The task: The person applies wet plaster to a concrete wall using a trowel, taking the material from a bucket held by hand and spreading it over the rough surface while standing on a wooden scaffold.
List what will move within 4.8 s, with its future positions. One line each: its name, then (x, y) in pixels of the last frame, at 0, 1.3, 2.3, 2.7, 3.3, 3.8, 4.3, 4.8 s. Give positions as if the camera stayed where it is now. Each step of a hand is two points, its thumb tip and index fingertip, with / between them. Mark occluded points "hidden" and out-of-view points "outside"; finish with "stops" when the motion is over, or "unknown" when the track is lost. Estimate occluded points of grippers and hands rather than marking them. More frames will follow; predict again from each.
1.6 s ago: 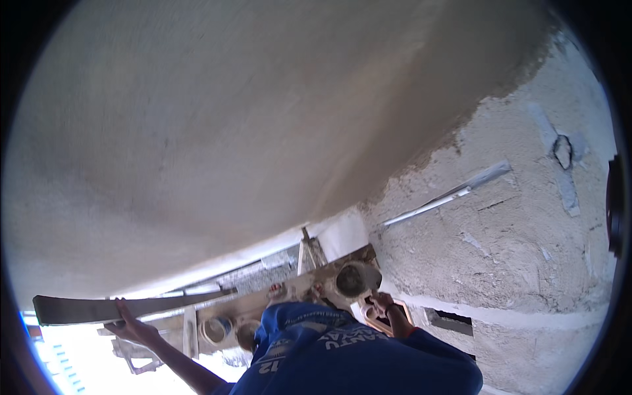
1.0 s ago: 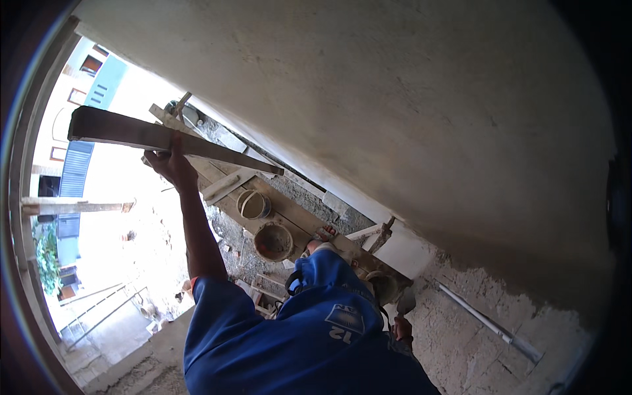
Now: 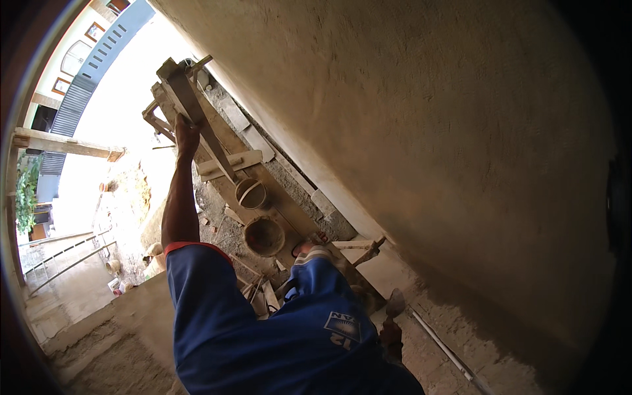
long screed board: (197, 120) (262, 94) (254, 128) stops
metal plastering trowel: (395, 305) (380, 324) (341, 325) (332, 327) (341, 311) (339, 299) hidden hidden
left hand: (201, 120)/(189, 119) (266, 87)/(251, 75) (317, 209)/(315, 198) (351, 215)/(348, 201) (319, 234)/(315, 220) (282, 223)/(277, 213) (296, 220)/(292, 216) (258, 214)/(245, 212)
right hand: (386, 320)/(384, 325) (372, 336)/(360, 336) (333, 329)/(328, 330) (329, 332)/(322, 331) (336, 315)/(333, 315) (340, 299)/(340, 299) (340, 304)/(341, 305) (371, 301)/(376, 300)

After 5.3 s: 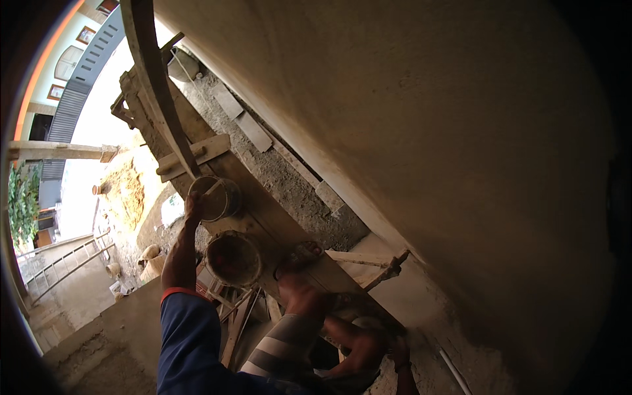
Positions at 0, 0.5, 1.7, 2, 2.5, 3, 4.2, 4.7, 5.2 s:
blue and white water bucket: (213, 198) (257, 198) (367, 377) (346, 378) (340, 373) (341, 372) (343, 376) (353, 377) (383, 332)
left hand: (208, 196)/(205, 199) (251, 213)/(247, 208) outside outside outside outside/(345, 394) outside outside (372, 363)/(371, 349)
right hand: (395, 340)/(396, 337) (390, 339)/(398, 329) (343, 382)/(346, 386) (321, 380)/(323, 385) (315, 378)/(313, 372) (320, 374)/(316, 375) (321, 378)/(317, 377) (328, 382)/(328, 381) (354, 367)/(353, 371)

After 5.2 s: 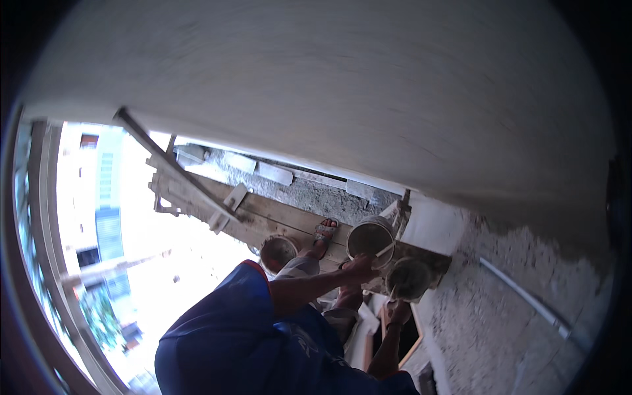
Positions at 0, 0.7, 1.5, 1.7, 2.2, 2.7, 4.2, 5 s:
metal plastering trowel: (395, 291) hidden hidden hidden (406, 286) (413, 289) (418, 288) hidden
blue and white water bucket: (370, 244) (266, 205) (262, 214) hidden hidden hidden hidden hidden
left hand: (380, 274)/(377, 265) (277, 206)/(276, 206) (296, 203)/(292, 193) (371, 220)/(377, 212) (404, 268)/(411, 257) (400, 269)/(409, 262) (407, 273)/(411, 266) (420, 270)/(422, 268)
right hand: (397, 300)/(400, 304) (427, 300)/(429, 301) (407, 291)/(415, 293) (394, 301)/(403, 301) (397, 294)/(399, 294) (409, 296)/(412, 296) (416, 294)/(419, 294) (423, 290)/(425, 290)

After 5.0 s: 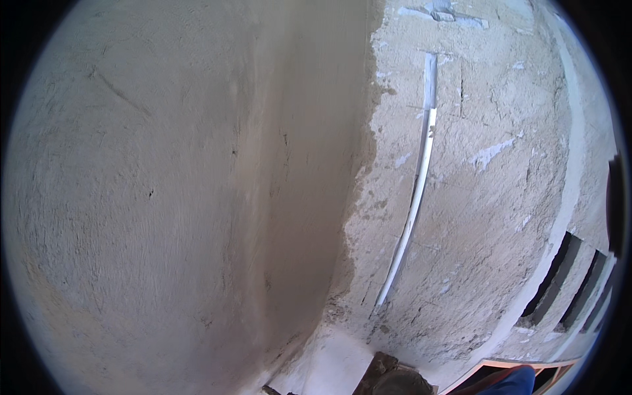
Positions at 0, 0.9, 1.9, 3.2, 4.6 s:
left hand: (381, 392)/(379, 389) (383, 392)/(379, 392) outside stops
right hand: (413, 385)/(413, 382) (416, 387)/(417, 384) outside outside outside

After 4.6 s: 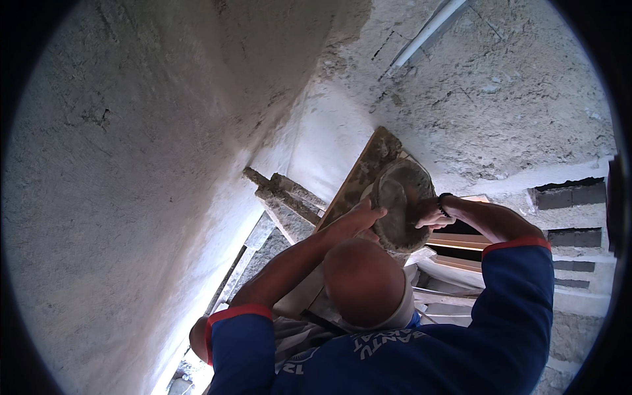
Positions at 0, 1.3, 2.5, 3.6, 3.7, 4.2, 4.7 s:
metal plastering trowel: (408, 212) (419, 186) (411, 209) (405, 202) (406, 211) (422, 172) (419, 219)
right hand: (418, 226)/(420, 222) (426, 203)/(425, 198) (420, 227)/(420, 218) (418, 223)/(415, 217) (416, 226)/(413, 219) (433, 185)/(436, 180) (422, 234)/(428, 233)

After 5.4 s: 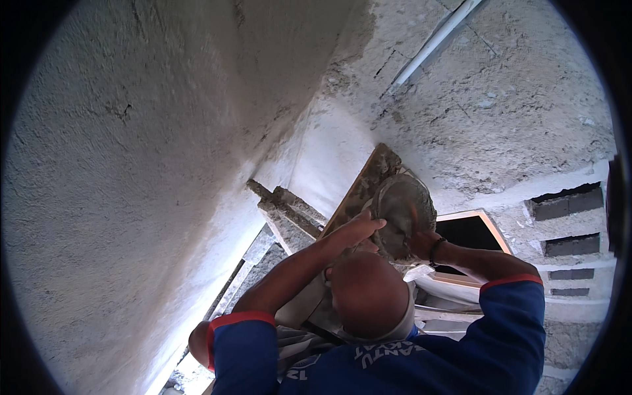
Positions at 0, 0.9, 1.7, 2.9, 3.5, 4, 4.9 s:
metal plastering trowel: (407, 240) (423, 196) (406, 231) (425, 219) (399, 232) (399, 217) (407, 229)
right hand: (412, 248)/(412, 243) (427, 210)/(427, 206) (411, 238)/(411, 237) (432, 224)/(432, 220) (407, 246)/(409, 247) (408, 234)/(408, 230) (410, 237)/(413, 235)

